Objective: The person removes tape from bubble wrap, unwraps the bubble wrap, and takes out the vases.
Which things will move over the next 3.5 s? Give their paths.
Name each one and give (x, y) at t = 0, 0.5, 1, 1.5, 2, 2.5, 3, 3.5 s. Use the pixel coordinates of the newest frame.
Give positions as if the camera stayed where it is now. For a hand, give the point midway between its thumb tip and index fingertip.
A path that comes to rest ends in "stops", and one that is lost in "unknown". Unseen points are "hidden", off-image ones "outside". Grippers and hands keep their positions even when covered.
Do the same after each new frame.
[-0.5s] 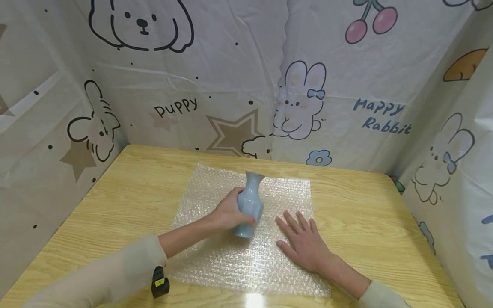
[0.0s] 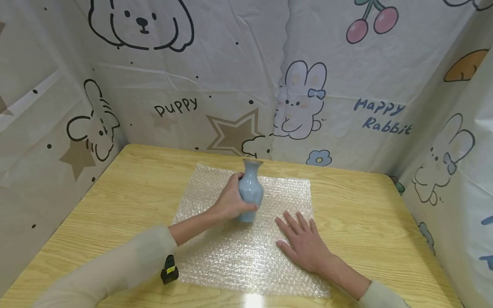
light blue ceramic vase: (250, 191) (254, 182) (252, 169) (252, 162) (251, 156) (252, 155) stops
left hand: (246, 189) (249, 180) (248, 168) (247, 161) (246, 156) stops

